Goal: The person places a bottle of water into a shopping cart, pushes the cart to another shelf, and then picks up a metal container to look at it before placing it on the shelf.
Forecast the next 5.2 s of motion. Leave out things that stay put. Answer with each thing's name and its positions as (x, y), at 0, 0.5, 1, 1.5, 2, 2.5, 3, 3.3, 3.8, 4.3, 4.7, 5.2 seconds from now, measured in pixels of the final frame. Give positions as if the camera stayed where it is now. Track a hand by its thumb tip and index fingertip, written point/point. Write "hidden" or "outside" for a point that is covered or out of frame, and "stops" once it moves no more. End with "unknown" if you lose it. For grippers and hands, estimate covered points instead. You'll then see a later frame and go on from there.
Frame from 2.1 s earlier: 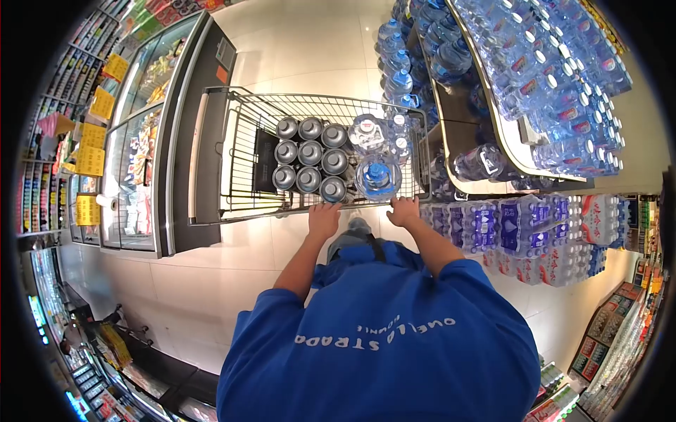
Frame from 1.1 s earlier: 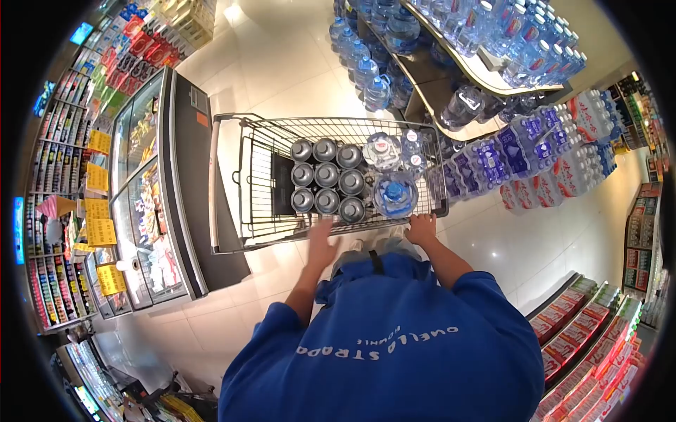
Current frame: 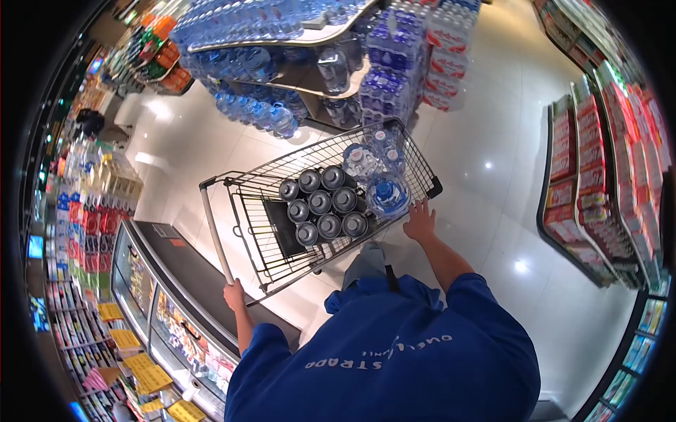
wire shopping cart: (330, 205) (357, 225) (381, 234) (438, 236) (500, 208) (531, 177) (557, 149) (564, 129) (560, 98) (555, 68) (552, 53) (547, 35)
left hand: (237, 279)/(234, 284) (262, 301)/(256, 302) (291, 321)/(275, 318) (374, 334)/(351, 328) (411, 181)/(403, 166) (447, 159)/(443, 162) (497, 131)/(489, 139) (513, 107)/(502, 116) (519, 77)/(512, 86) (525, 54)/(516, 62) (522, 43)/(517, 49) (520, 27)/(516, 33)
right hand: (408, 224)/(412, 205) (394, 298)/(403, 287) (371, 293)/(380, 284) (445, 274)/(456, 268) (472, 308)/(480, 308) (524, 283)/(525, 283) (566, 241)/(566, 242) (575, 213)/(578, 213) (581, 172)/(583, 173) (585, 132)/(585, 133) (583, 107)/(584, 108) (578, 75)/(578, 76)

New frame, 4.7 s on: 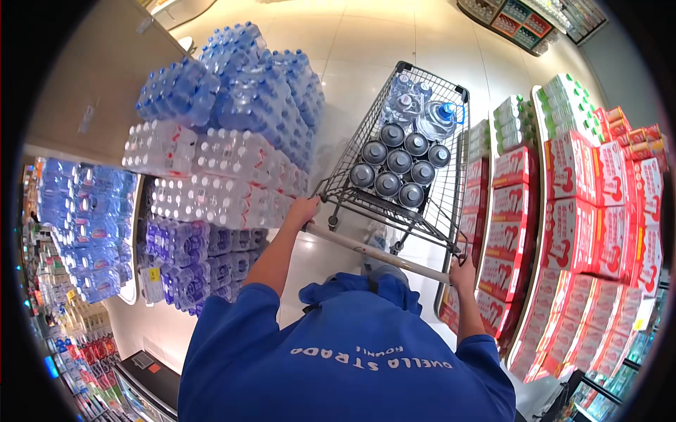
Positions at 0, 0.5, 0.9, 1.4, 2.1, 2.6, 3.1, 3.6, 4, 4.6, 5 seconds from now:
wire shopping cart: (401, 160) (406, 91) (399, 54) (389, 25) outside outside outside outside outside outside outside
left hand: (319, 196)/(314, 209) (332, 122)/(325, 142) (333, 81)/(329, 99) (343, 48)/(343, 63) (346, 23)/(349, 31) (336, 10)/(339, 16) (328, 3)/(332, 10) outside outside outside outside
right hand: (458, 263)/(462, 258) (468, 176)/(471, 172) (463, 118)/(465, 116) (458, 68)/(461, 69) (441, 19)/(444, 20) (424, 3)/(427, 4) outside outside outside outside outside

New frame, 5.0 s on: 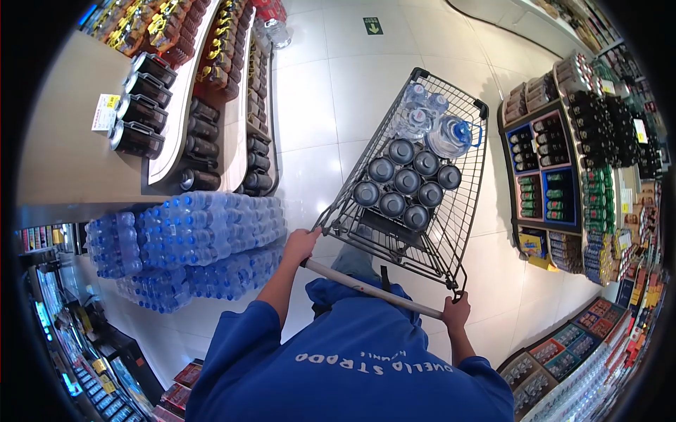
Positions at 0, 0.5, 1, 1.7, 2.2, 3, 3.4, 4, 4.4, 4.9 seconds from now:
wire shopping cart: (412, 179) (392, 110) (374, 61) (354, 12) outside outside outside outside outside outside
black metal beer can with handle: (416, 217) (416, 217) (416, 217) (416, 217) (416, 217) (416, 217) (340, 31) (342, 31) (346, 13) outside
left hand: (320, 228)/(313, 244) (314, 163)/(307, 184) (306, 110)/(298, 130) (292, 57)/(285, 73) (281, 36)/(273, 50) (265, 17)/(257, 29) (265, 16)/(255, 26) (265, 15)/(255, 26) (264, 15)/(256, 26) (256, 7)/(251, 11)
right hand: (450, 298)/(457, 295) (454, 234)/(462, 231) (446, 171)/(456, 169) (422, 96)/(429, 95) (400, 70)/(408, 69) (344, 23)/(358, 16) (333, 36)/(350, 26) (333, 33)/(355, 29) (337, 15)/(357, 11) outside

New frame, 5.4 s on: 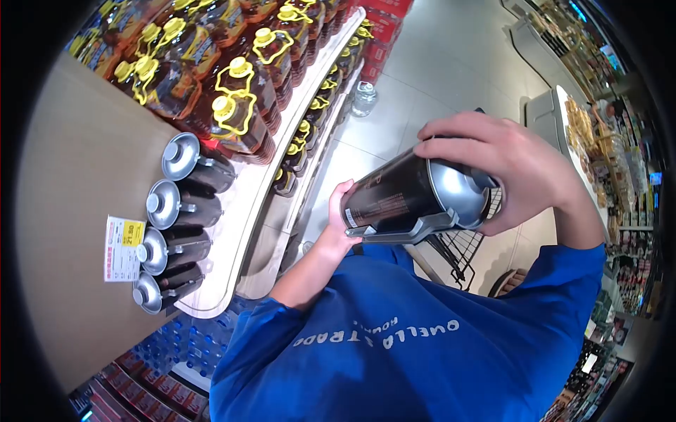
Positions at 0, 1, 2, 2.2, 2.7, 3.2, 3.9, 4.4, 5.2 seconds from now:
black metal beer can with handle: (414, 196) (311, 177) (257, 224) (252, 220) (223, 207) (221, 199) (219, 192) (215, 190) (214, 192)
left hand: (350, 179)/(384, 175) (317, 265)/(284, 209) (303, 265)/(244, 229) (294, 257)/(238, 223) (265, 215)/(216, 217) (253, 205)/(216, 210) (247, 196)/(216, 213) (245, 198)/(219, 215) (242, 200)/(216, 213)
right hand: (484, 219)/(427, 149) (378, 118)/(255, 127) (270, 266)/(240, 170) (258, 257)/(234, 176) (230, 238)/(211, 182) (227, 226)/(209, 176) (229, 215)/(210, 160) (226, 213)/(205, 160) (223, 217)/(212, 161)

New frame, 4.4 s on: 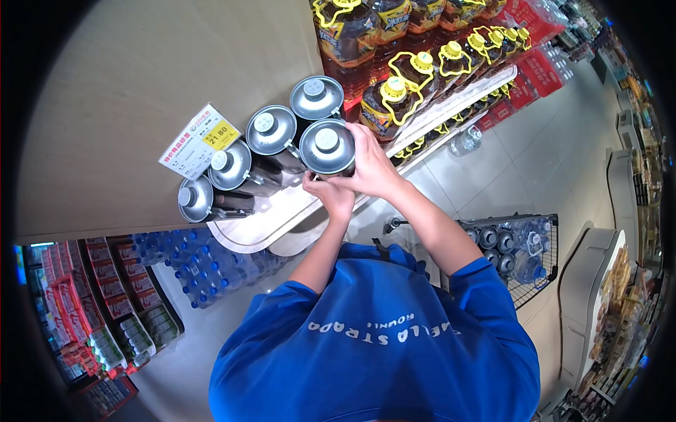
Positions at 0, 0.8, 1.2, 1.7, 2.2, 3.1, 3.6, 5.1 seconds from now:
left hand: (345, 172)/(311, 171) (340, 172)/(307, 167) (343, 173)/(303, 166) (330, 178)/(298, 166) (334, 177)/(298, 165) (317, 174)/(301, 158) (352, 181)/(315, 164) (335, 181)/(320, 164)
right hand: (333, 180)/(348, 122) (327, 181)/(354, 126) (327, 181)/(353, 127) (323, 182)/(351, 128) (323, 182)/(350, 131) (338, 182)/(355, 132) (337, 181)/(353, 129) (340, 181)/(365, 151)

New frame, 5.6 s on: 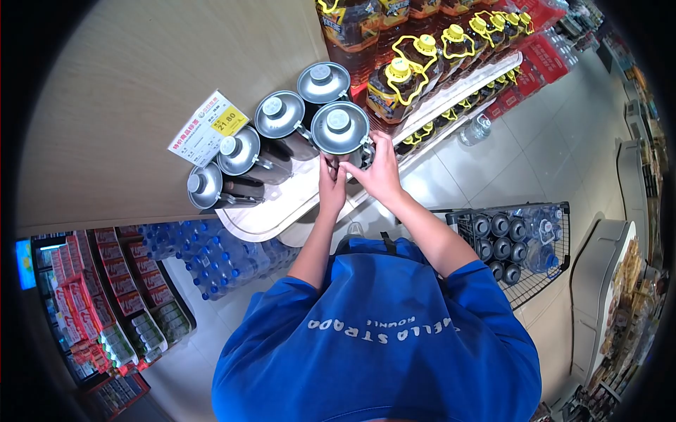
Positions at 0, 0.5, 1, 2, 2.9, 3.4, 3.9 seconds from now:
right hand: (346, 164)/(372, 135) (347, 164)/(372, 134) (342, 133)/(365, 99) (313, 104)/(333, 72) (349, 161)/(373, 123) (353, 160)/(375, 122) (394, 221)/(412, 196)

